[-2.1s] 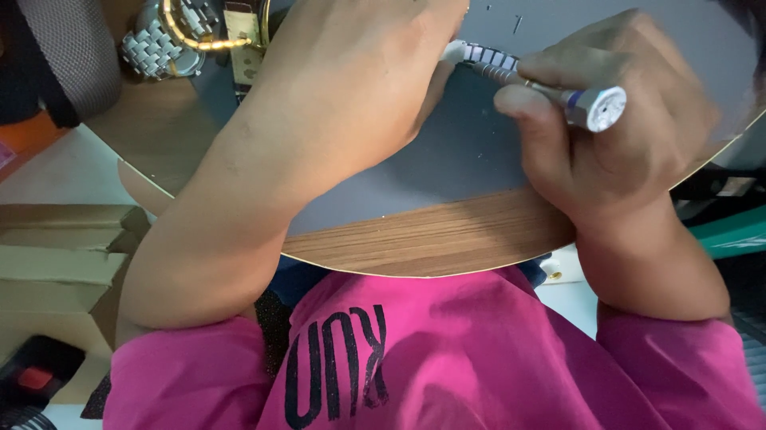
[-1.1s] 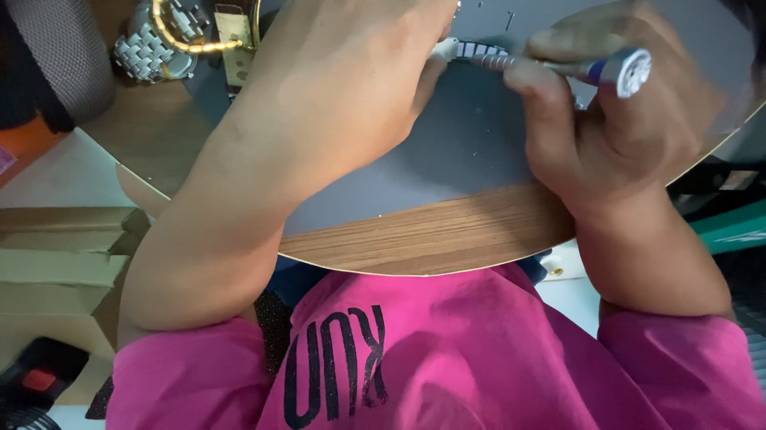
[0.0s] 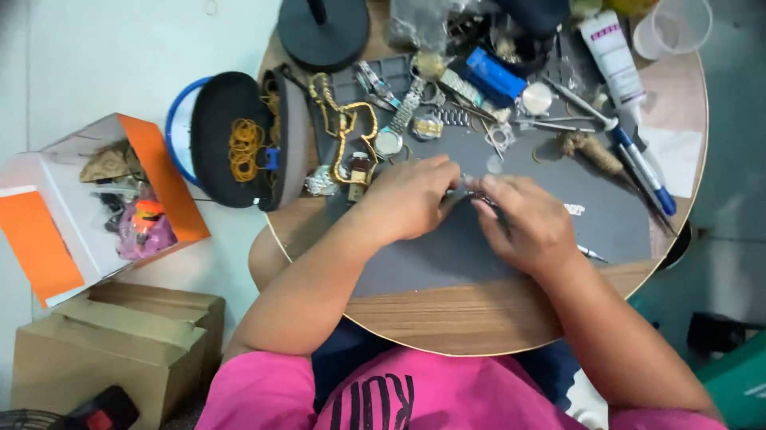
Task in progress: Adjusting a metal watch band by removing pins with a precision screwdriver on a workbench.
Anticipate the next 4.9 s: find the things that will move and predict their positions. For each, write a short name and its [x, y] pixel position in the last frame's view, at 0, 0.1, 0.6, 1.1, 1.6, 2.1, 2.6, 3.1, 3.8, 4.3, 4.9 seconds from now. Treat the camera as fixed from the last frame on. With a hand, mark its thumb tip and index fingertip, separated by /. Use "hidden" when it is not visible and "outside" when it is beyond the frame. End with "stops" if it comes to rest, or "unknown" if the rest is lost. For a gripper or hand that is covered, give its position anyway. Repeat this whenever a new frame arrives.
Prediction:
right hand: [480, 205]/[483, 183] [477, 203]/[480, 188] [479, 211]/[489, 193] [473, 209]/[478, 191] [468, 206]/[482, 186] [471, 203]/[478, 195] [465, 205]/[478, 194] [465, 207]/[492, 185] [466, 206]/[471, 197] [470, 202]/[496, 182] [469, 201]/[493, 182]

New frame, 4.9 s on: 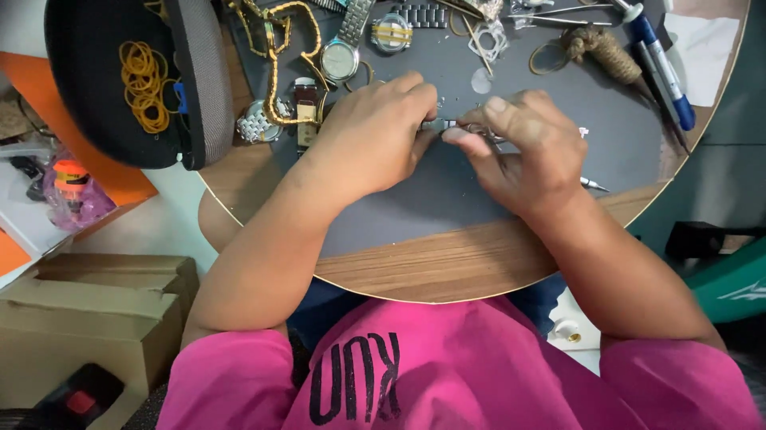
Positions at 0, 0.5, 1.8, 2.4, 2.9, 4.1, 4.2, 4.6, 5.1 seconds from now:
small silver watch with metal link band: [445, 124] [449, 123] [440, 123] [431, 127] [431, 129] [432, 128] [432, 128] [426, 124] [422, 125]
silver precision screwdriver with dark blue collar: [488, 135] [492, 136] [475, 94] [464, 94] [458, 99] [463, 108] [457, 103] [438, 112] [432, 117]
left hand: [429, 131]/[420, 123] [431, 130]/[420, 121] [446, 202]/[444, 133] [463, 211]/[434, 126] [464, 209]/[433, 128] [461, 208]/[434, 130] [460, 207]/[435, 129] [428, 179]/[433, 134] [416, 178]/[431, 133]
right hand: [455, 134]/[489, 104] [456, 131]/[501, 114] [470, 108]/[494, 55] [466, 119]/[478, 54] [460, 121]/[475, 76] [464, 126]/[477, 89] [464, 125]/[470, 79] [439, 127]/[440, 102] [431, 128]/[433, 104]

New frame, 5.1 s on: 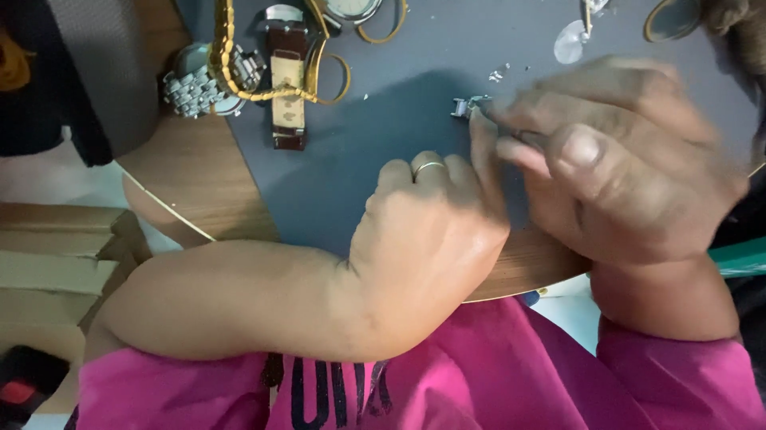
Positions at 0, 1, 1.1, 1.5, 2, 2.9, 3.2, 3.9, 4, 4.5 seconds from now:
silver precision screwdriver with dark blue collar: [527, 136] [545, 121] [545, 127] [552, 133] [510, 142] [524, 137] [524, 136] [530, 136] [524, 135] [552, 131]
left hand: [448, 190]/[480, 122] [454, 189]/[466, 179] [453, 192]/[465, 198] [446, 196]/[464, 206] [455, 190]/[461, 215] [455, 194]/[466, 206] [454, 190]/[465, 216] [453, 194]/[464, 209] [457, 190]/[467, 204] [450, 191]/[464, 200]
right hand: [504, 140]/[557, 134] [504, 130]/[574, 95] [500, 147]/[576, 119] [509, 136]/[588, 128] [483, 140]/[539, 163] [507, 151]/[522, 138] [509, 148]/[555, 153] [509, 137]/[557, 143] [500, 139]/[547, 138] [481, 134]/[537, 101]

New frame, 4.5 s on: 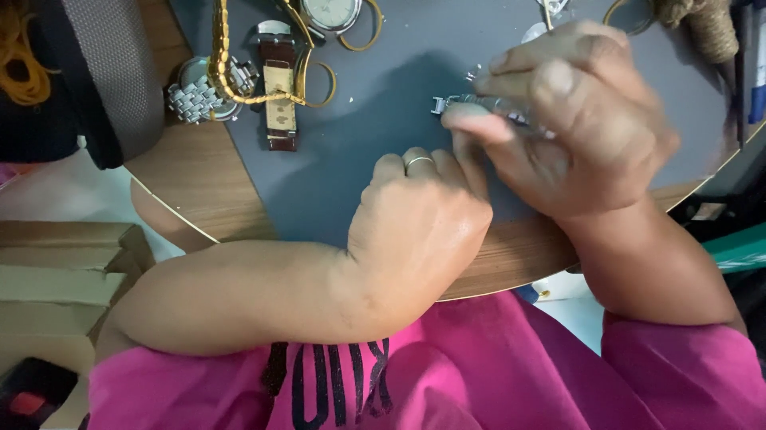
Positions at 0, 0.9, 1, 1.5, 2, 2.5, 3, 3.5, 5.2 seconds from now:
small silver watch with metal link band: [452, 103] [473, 107] [490, 109] [464, 94] [453, 93] [450, 91] [450, 89] [450, 88] [383, 144]
silver precision screwdriver with dark blue collar: [509, 113] [555, 112] [619, 98] [534, 126] [511, 121] [504, 118] [501, 114] [498, 116] [644, 106]
left hand: [433, 181]/[446, 189] [467, 185]/[459, 106] [482, 178]/[457, 111] [413, 88]/[415, 103] [398, 86]/[406, 97] [405, 81]/[405, 96] [402, 80]/[403, 97] [401, 85]/[402, 97] [407, 217]/[387, 216]
right hand: [448, 120]/[494, 87] [532, 114]/[649, 90] [569, 99]/[599, 76] [494, 141]/[589, 109] [477, 127]/[554, 106] [474, 120]/[546, 103] [475, 121]/[542, 101] [476, 119]/[540, 109] [626, 89]/outside

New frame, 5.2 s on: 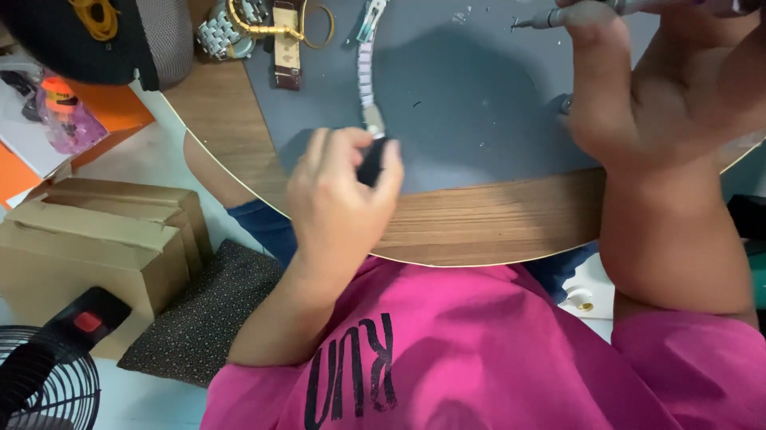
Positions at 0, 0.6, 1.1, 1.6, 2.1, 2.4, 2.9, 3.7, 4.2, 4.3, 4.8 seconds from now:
small silver watch with metal link band: [366, 74] [407, 53] [402, 11] outside outside outside outside outside outside stops
silver precision screwdriver with dark blue collar: [598, 10] [639, 67] [583, 41] [575, 23] [571, 20] [571, 17] [573, 22] [558, 39] [528, 64] [530, 67] [535, 55]
left hand: [389, 149]/[370, 145] [430, 124]/[429, 97] [454, 75]/[447, 69] [487, 51]/[485, 38] [484, 44]/[485, 35] [487, 45]/[486, 35] [488, 44]/[486, 34] [487, 48]/[485, 33] [479, 40]/[482, 32] [480, 42]/[481, 37] [483, 44]/[480, 40]
right hand: [591, 3]/outside [587, 72]/[655, 23] [555, 64]/outside [547, 50]/outside [549, 43]/outside [545, 49]/outside [541, 52]/outside [540, 53]/[579, 38] [512, 66]/[511, 70] [512, 65]/[520, 62] [507, 58]/[538, 57]

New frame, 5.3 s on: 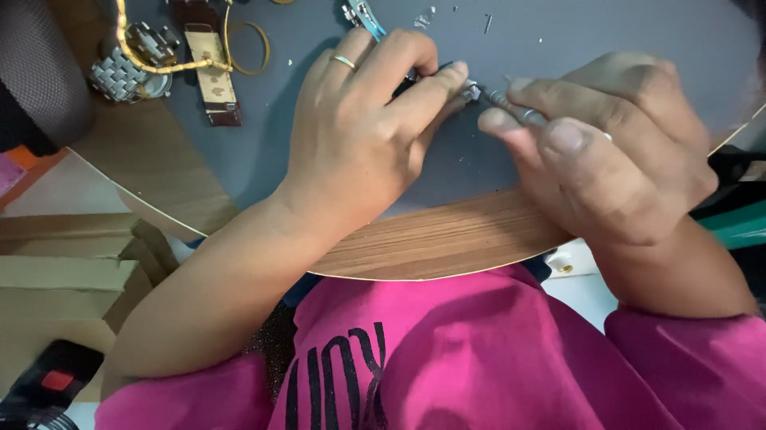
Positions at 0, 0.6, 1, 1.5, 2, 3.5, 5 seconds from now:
small silver watch with metal link band: [371, 24] [360, 32] [362, 35] [359, 36] [354, 36] [356, 25] [389, 70]
silver precision screwdriver with dark blue collar: [529, 116] [521, 121] [534, 113] [490, 113] [490, 107] [493, 109] [612, 149]
left hand: [451, 75]/[448, 75] [424, 75]/[436, 78] [421, 81]/[425, 96] [425, 84]/[414, 106] [419, 85]/[410, 108] [450, 104]/[444, 103] [403, 151]/[417, 112]
right hand: [498, 112]/[553, 133] [492, 114]/[548, 119] [525, 124]/[558, 120] [506, 102]/[558, 139] [519, 103]/[561, 141] [558, 120]/[592, 154] [641, 66]/[639, 70]

